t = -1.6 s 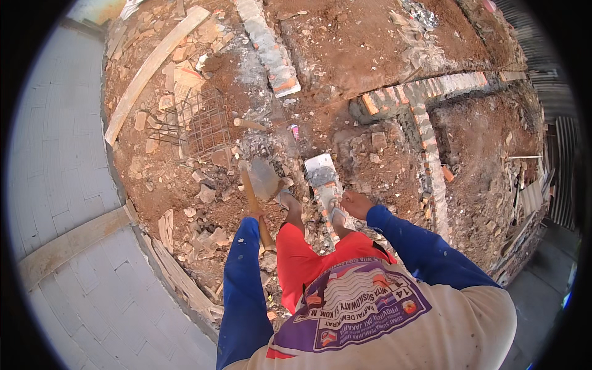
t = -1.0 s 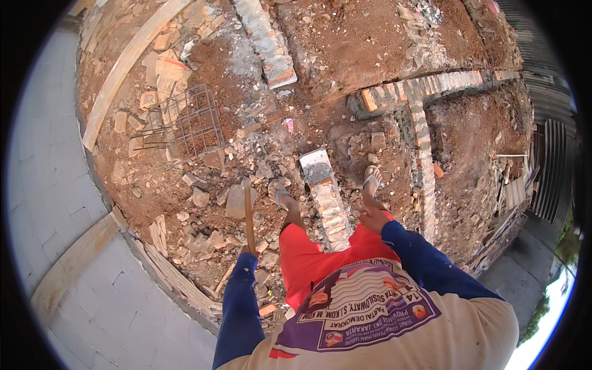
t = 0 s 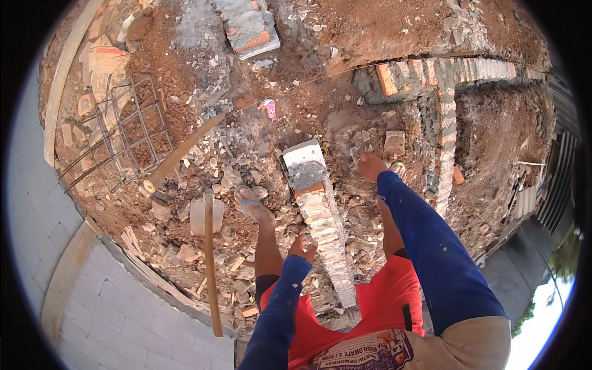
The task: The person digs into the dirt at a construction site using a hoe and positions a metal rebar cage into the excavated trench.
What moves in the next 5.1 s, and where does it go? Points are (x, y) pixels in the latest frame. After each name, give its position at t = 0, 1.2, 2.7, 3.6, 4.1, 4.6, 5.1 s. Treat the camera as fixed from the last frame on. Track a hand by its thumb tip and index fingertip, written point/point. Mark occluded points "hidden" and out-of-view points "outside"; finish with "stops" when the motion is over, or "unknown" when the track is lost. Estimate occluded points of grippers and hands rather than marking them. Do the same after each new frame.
thin white guide string: (310, 81) (274, 93) (267, 94) (293, 120) (504, 112) hidden hidden
left hand: (315, 243)/(302, 232) (314, 224)/(310, 214) (312, 225)/(311, 217) (306, 221)/(306, 217) (309, 249)/(305, 246) (327, 232)/(324, 228) (265, 254)/(248, 245)
right hand: (357, 163)/(362, 160) (221, 108)/(224, 108) (214, 110)/(217, 111) (262, 164)/(268, 166) (539, 130)/(533, 150) (567, 206)/(563, 210) (550, 148)/(546, 146)

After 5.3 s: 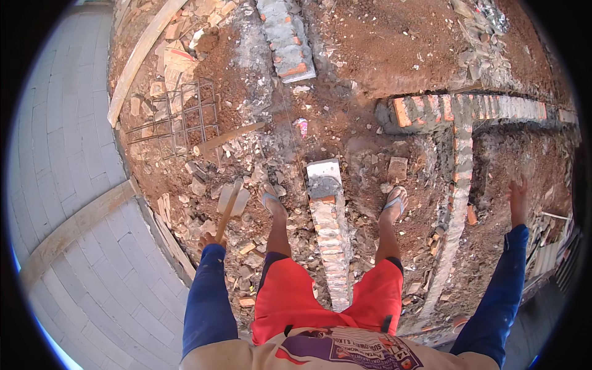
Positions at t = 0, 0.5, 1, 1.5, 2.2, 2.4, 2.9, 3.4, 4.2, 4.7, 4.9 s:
hoe with wooden handle: (228, 211) (228, 217) (283, 220) (341, 174) (210, 66) (326, 83) (228, 98) (262, 110) (223, 100) (323, 101) (325, 102)
left hand: (225, 242)/(205, 233) (228, 259)/(224, 259) (264, 304)/(258, 292) (319, 192)/(333, 192) (287, 73)/(283, 78) (347, 105)/(341, 103) (310, 93)/(307, 98) (321, 132)/(316, 131) (315, 114)/(312, 115) (338, 112)/(335, 112) (339, 109)/(336, 110)
right hand: (513, 180)/(520, 173) (372, 237)/(374, 233) (283, 225)/(284, 228) (322, 222)/(330, 216) (303, 116)/(310, 113) (342, 149)/(346, 149) (316, 125)/(323, 122) (330, 168)/(335, 166) (322, 149)/(329, 147) (338, 159)/(344, 158) (340, 158)/(346, 156)

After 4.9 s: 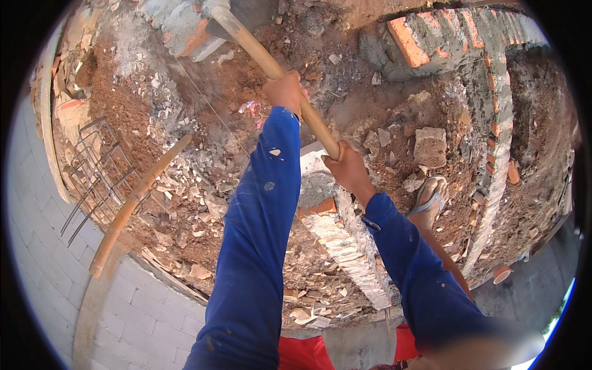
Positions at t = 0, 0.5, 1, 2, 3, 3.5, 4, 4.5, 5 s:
hoe with wooden handle: (271, 68) (257, 134) (260, 64) (168, 105) (265, 79) (230, 55) (279, 78) (299, 133) (227, 229)
left hand: (296, 71)/(291, 75) (309, 160)/(302, 163) (297, 83)/(291, 86) (298, 137)/(295, 138) (305, 96)/(299, 97) (300, 81)/(295, 85) (300, 86)/(300, 90) (310, 117)/(309, 120) (240, 249)/(238, 241)
right hand: (325, 159)/(335, 149) (338, 226)/(349, 223) (318, 152)/(322, 146) (316, 189)/(328, 186) (330, 167)/(337, 164) (320, 145)/(325, 141) (328, 183)/(336, 191) (324, 221)/(326, 217) (367, 254)/(364, 252)

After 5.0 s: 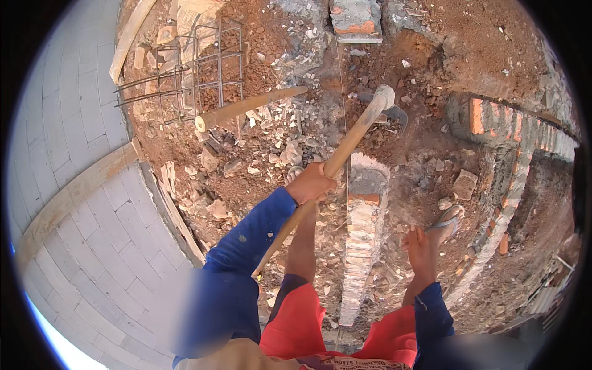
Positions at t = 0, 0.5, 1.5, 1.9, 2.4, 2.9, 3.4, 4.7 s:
hoe with wooden handle: (333, 166) (313, 201) (356, 111) (379, 122) (378, 139) (316, 157) (341, 131) (375, 121)
left hand: (337, 185)/(333, 180) (300, 241)/(295, 230) (364, 106)/(362, 107) (380, 121)/(378, 123) (381, 135)/(378, 138) (320, 181)/(316, 176) (353, 171)/(347, 166) (379, 123)/(379, 125)
right hand: (413, 229)/(407, 230) (338, 246)/(339, 240) (354, 182)/(361, 181) (368, 197)/(372, 199) (372, 209)/(374, 210) (379, 239)/(378, 236) (312, 248)/(322, 238) (376, 190)/(379, 198)

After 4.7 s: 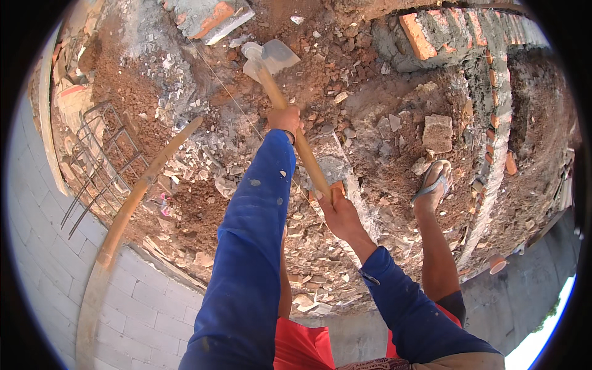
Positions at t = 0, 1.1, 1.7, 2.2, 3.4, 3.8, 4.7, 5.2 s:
hoe with wooden handle: (285, 113) (293, 120) (304, 137) (362, 223) (266, 27) (232, 99) (308, 65) (346, 107)
left hand: (296, 108)/(297, 110) (298, 122)/(295, 122) (310, 120)/(305, 123) (384, 255)/(378, 253) (325, 54)/(315, 56) (333, 126)/(316, 128) (338, 73)/(332, 75) (357, 108)/(354, 111)
right hand: (320, 198)/(331, 201) (320, 200)/(329, 201) (337, 212)/(346, 213) (370, 324)/(377, 320) (347, 141)/(351, 137) (355, 195)/(360, 188) (358, 159)/(368, 157) (373, 207)/(383, 212)

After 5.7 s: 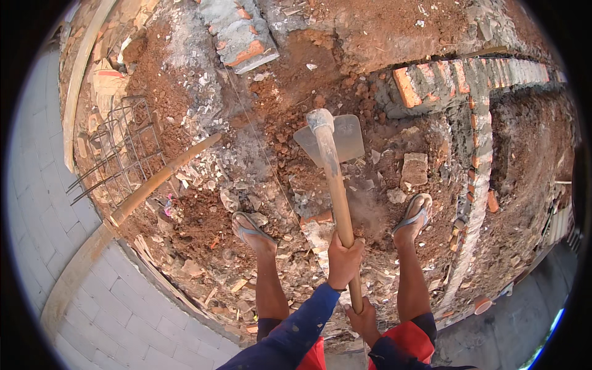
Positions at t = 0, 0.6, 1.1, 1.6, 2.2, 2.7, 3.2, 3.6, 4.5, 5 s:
hoe with wooden handle: (337, 190) (286, 69) (193, 140) (288, 129) (305, 130) (306, 175) (293, 172) (324, 130) (276, 82) (327, 170)
left hand: (363, 240)/(353, 237) (321, 93)/(315, 94) (303, 145)/(297, 148) (323, 154)/(315, 152) (312, 124)/(311, 126) (320, 171)/(318, 171) (339, 222)/(328, 216) (333, 146)/(326, 146) (325, 111)/(314, 112) (344, 190)/(339, 192)
right hand: (344, 307)/(354, 306) (312, 155)/(318, 154) (310, 190)/(317, 186) (316, 218)/(320, 214) (325, 198)/(330, 205) (330, 253)/(342, 256) (340, 296)/(350, 293) (333, 210)/(337, 216) (334, 176)/(341, 176) (345, 247)/(350, 256)

